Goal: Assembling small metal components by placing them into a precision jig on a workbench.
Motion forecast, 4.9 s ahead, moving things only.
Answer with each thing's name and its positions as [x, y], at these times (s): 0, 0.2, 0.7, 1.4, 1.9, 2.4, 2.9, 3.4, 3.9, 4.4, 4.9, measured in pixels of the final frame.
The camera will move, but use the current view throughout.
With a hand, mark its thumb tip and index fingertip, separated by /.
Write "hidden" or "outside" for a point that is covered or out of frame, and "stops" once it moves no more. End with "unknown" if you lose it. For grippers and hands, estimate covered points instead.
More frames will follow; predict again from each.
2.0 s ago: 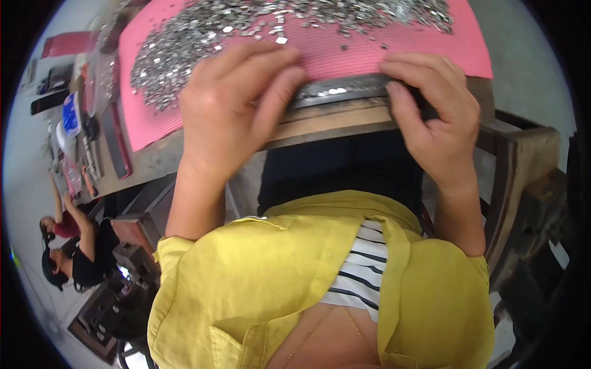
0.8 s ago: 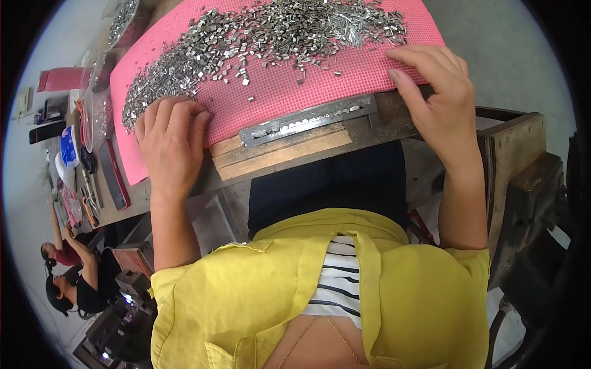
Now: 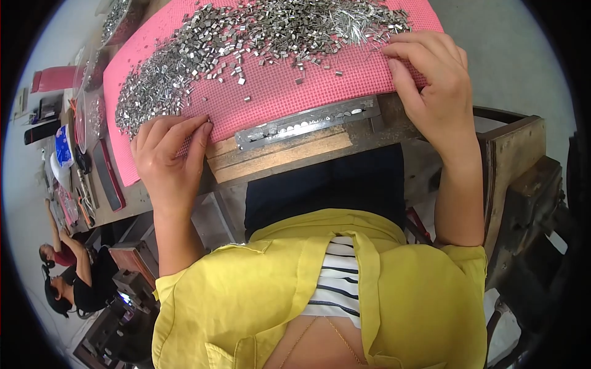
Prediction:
left hand: [205, 127]/[200, 119] [204, 128]/[201, 120] [206, 125]/[201, 122] [277, 117]/[277, 113] [296, 119]/[301, 115] [300, 123]/[298, 124] [291, 137]/[304, 112] [179, 117]/[171, 104] [193, 98]/[190, 93] [206, 115]/[200, 109] [288, 115]/[286, 110]
right hand: [398, 62]/[391, 53] [383, 59]/[384, 54] [375, 54]/[381, 53] [353, 108]/[356, 101] [353, 108]/[355, 100] [345, 114]/[347, 108] [345, 116]/[350, 108] [359, 51]/[363, 46] [348, 57]/[348, 52] [361, 101]/[359, 97] [359, 105]/[355, 99]

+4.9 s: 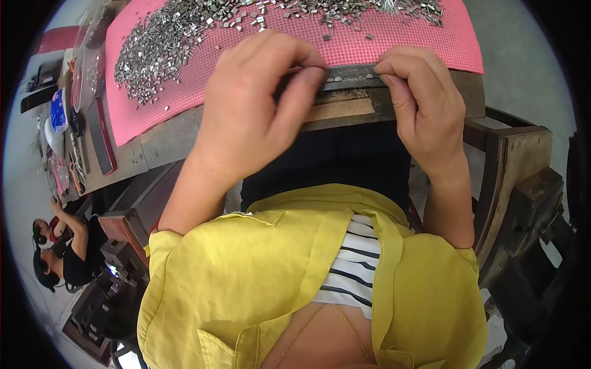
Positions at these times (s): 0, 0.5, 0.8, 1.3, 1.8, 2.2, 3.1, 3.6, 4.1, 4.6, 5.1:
left hand: [311, 72]/[309, 66] [332, 79]/[332, 74] [332, 80]/[333, 77] [312, 107]/[322, 72] [203, 71]/[197, 55] [208, 42]/[207, 32] [224, 60]/[214, 57] [232, 65]/[226, 58] [245, 62]/[238, 58] [322, 71]/[326, 64] [337, 74]/[335, 66]
right hand: [384, 75]/[383, 67] [382, 82]/[375, 68] [382, 82]/[372, 68] [379, 74]/[382, 63] [387, 12]/[387, 9] [390, 11]/[393, 9] [369, 79]/[369, 72] [368, 80]/[369, 73] [379, 83]/[370, 72] [376, 88]/[371, 76] [373, 85]/[363, 65]

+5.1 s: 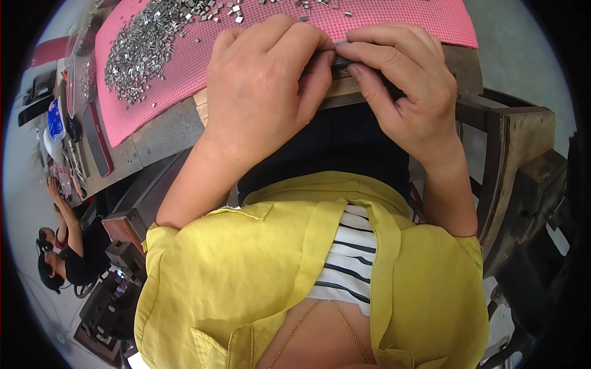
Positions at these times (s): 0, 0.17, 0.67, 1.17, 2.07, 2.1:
hinged steel assembly jig: [340, 61] [340, 61] [335, 56] [341, 49] [434, 217] [440, 227]
left hand: [322, 58]/[319, 49] [321, 58]/[319, 51] [315, 52]/[331, 36] [295, 63]/[326, 47] [443, 220]/[470, 220] [454, 229]/[478, 230]
right hand: [361, 66]/[347, 46] [359, 65]/[345, 45] [360, 64]/[352, 39] [373, 61]/[375, 34] [444, 246]/[424, 205] [448, 261]/[430, 213]

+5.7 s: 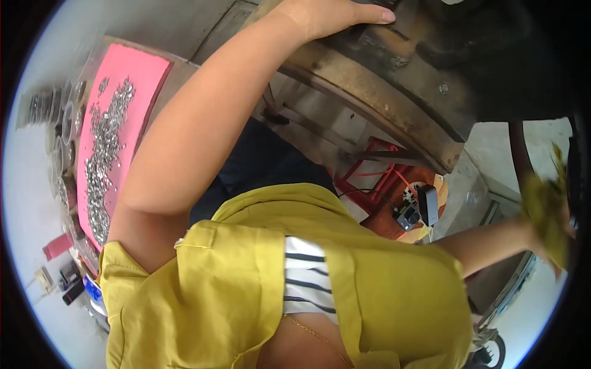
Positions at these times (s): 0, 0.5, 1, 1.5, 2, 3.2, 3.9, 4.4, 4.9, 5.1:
hinged steel assembly jig: hidden hidden hidden outside [263, 90] [132, 168] [143, 161] [136, 162] stops
silver metal link band: hidden hidden hidden hidden hidden [135, 163] [135, 163] [126, 156] [128, 143] [110, 89]
left hand: [404, 26]/outside [396, 29]/outside [420, 27]/outside [378, 6]/outside [226, 80]/[241, 36] [124, 230]/[103, 221] [142, 182]/[114, 168] [136, 174]/[110, 164] [129, 179]/[108, 172] [135, 180]/[111, 175]

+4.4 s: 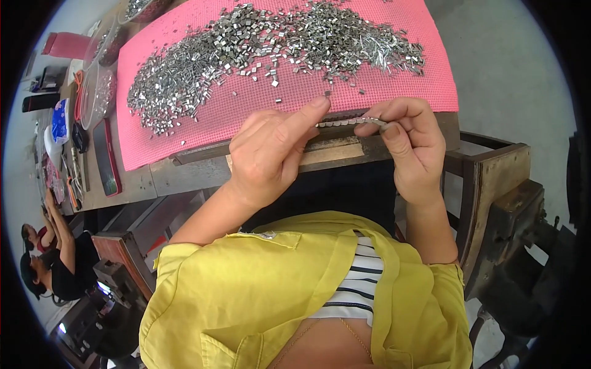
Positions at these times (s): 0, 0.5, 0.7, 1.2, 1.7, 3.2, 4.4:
hinged steel assembly jig: [337, 127] [335, 126] [336, 127] [340, 123] [325, 133] stops
silver metal link band: [353, 121] [363, 107] [396, 23] outside outside hidden hidden
left hand: [310, 128]/[326, 98] [298, 125]/[312, 103] [304, 135]/[310, 110] [310, 149]/[328, 126] [326, 359]/[355, 357] [408, 359]/[416, 333] outside/[383, 360]
right hand: [386, 124]/[381, 110] [387, 103]/[384, 91] [417, 9]/[411, 7] outside [428, 28]/[427, 12] [488, 135]/[488, 110] [485, 168]/[486, 146]

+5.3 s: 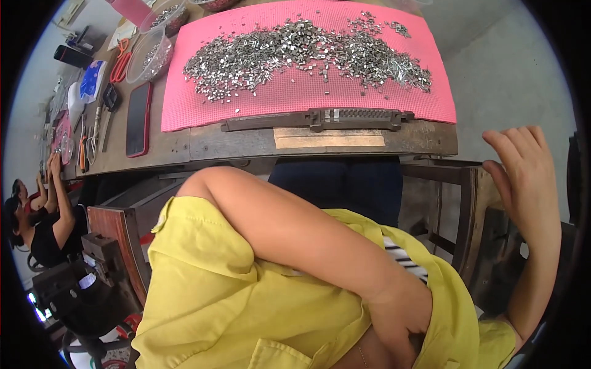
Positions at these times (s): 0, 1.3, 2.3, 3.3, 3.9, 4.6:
left hand: outside/[413, 367] [415, 367]/outside [401, 366]/[427, 362] [314, 269]/[336, 280] [331, 15]/[331, 10] [339, 17]/[337, 11]
right hand: [496, 160]/[495, 134] [500, 155]/[499, 130] [501, 153]/[500, 128] [461, 106]/[459, 91] [393, 23]/[393, 22] [391, 21]/[388, 22]

